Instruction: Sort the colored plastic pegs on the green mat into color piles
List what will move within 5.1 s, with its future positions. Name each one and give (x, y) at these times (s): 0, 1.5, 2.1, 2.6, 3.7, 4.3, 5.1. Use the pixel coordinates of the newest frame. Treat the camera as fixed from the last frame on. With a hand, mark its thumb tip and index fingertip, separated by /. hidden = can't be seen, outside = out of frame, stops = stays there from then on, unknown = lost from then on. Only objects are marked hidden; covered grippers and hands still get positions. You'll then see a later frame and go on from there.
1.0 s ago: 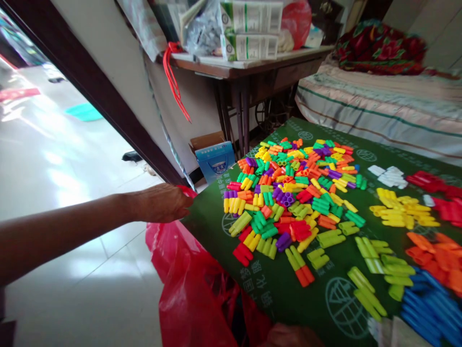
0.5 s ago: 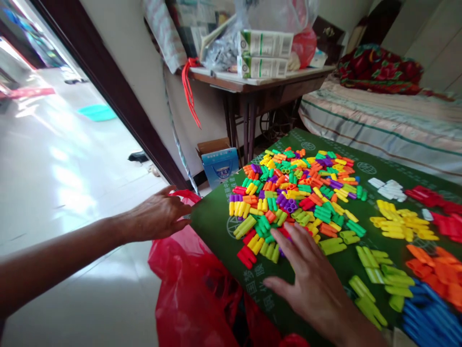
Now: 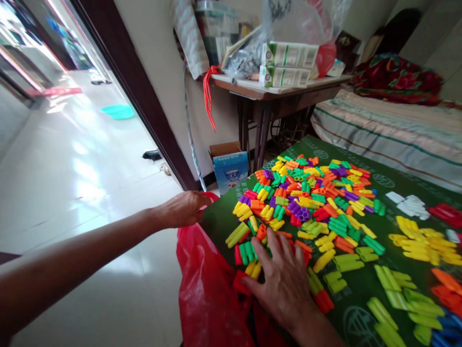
red plastic bag: (206, 289) (206, 281) (202, 243) (206, 250) (204, 273) (197, 285) (207, 235)
left hand: (201, 211)/(210, 212) (225, 191)/(226, 196) (223, 189)/(224, 194) (226, 189)/(230, 192) (237, 189)/(238, 190) (237, 190)/(239, 190) (239, 185)/(238, 186)
right hand: (242, 276)/(253, 240) (218, 250)/(220, 229) (239, 180)/(248, 168) (219, 218)/(231, 205) (254, 282)/(258, 250) (228, 277)/(219, 267) (318, 233)/(339, 223)

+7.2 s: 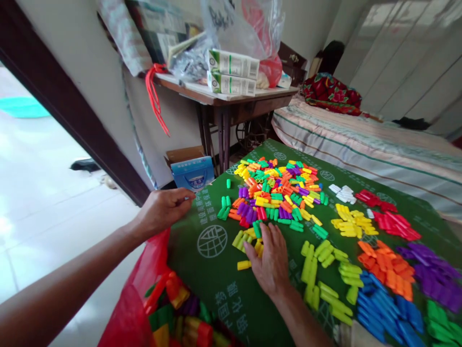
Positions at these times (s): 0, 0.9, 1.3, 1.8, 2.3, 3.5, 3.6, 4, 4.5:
red plastic bag: (144, 299) (118, 331) (131, 306) (120, 321) (134, 279) (138, 294) (133, 283) (139, 278) (139, 285)
left hand: (191, 202)/(193, 201) (174, 201)/(177, 201) (175, 199)/(178, 200) (175, 199)/(178, 200) (170, 199)/(171, 198) (176, 202)/(177, 202) (171, 200)/(172, 199) (173, 203)/(173, 200) (177, 203)/(177, 201)
right hand: (246, 243)/(260, 225) outside (214, 221)/(218, 202) (153, 328)/(158, 296) (245, 205)/(254, 190) unknown

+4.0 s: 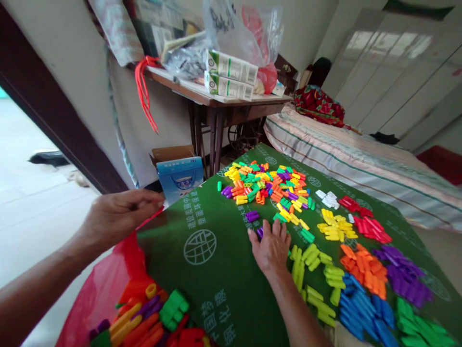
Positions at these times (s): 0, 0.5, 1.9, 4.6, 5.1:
red plastic bag: (117, 291) (118, 299) outside hidden hidden
left hand: (162, 206)/(161, 203) (167, 206)/(166, 204) (97, 231)/(93, 223) unknown
right hand: (253, 230)/(265, 221) (248, 249)/(263, 234) outside unknown

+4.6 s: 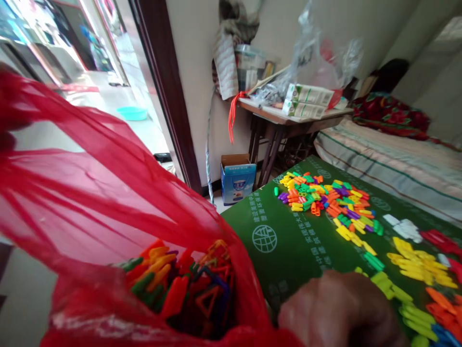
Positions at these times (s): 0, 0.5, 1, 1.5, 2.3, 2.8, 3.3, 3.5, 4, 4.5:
red plastic bag: hidden hidden (130, 251) (172, 243) (216, 201) stops
handful of mixed-color plastic pegs: hidden hidden hidden hidden hidden (297, 192) (297, 192) (295, 194) (304, 197) (305, 202)

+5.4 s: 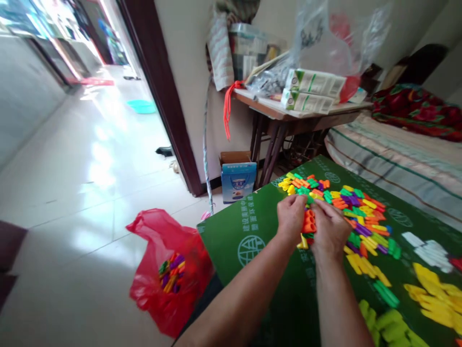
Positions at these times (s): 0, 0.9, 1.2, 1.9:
handful of mixed-color plastic pegs: (309, 218) (137, 287) hidden hidden
right hand: (312, 204)/(314, 200) (144, 270)/(136, 272) unknown

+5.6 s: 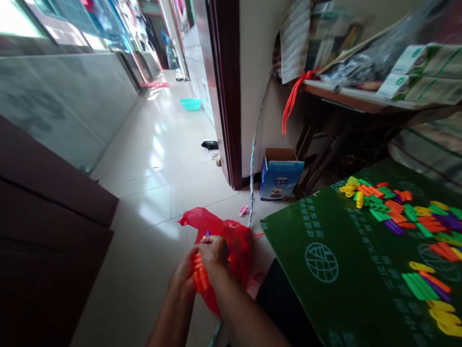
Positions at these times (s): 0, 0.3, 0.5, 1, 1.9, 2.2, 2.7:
handful of mostly orange plastic pegs: (201, 268) (207, 252) (213, 252) hidden hidden hidden hidden
bunch of yellow, green and orange pegs: (365, 193) (365, 193) (365, 193) (365, 193) (361, 191) (366, 194) (377, 195)
left hand: (206, 241)/(209, 238) (205, 234)/(205, 237) (203, 232)/(203, 234) (267, 209)/(265, 215) (368, 198)/(359, 176) (369, 197)/(361, 179) (375, 197)/(369, 182)

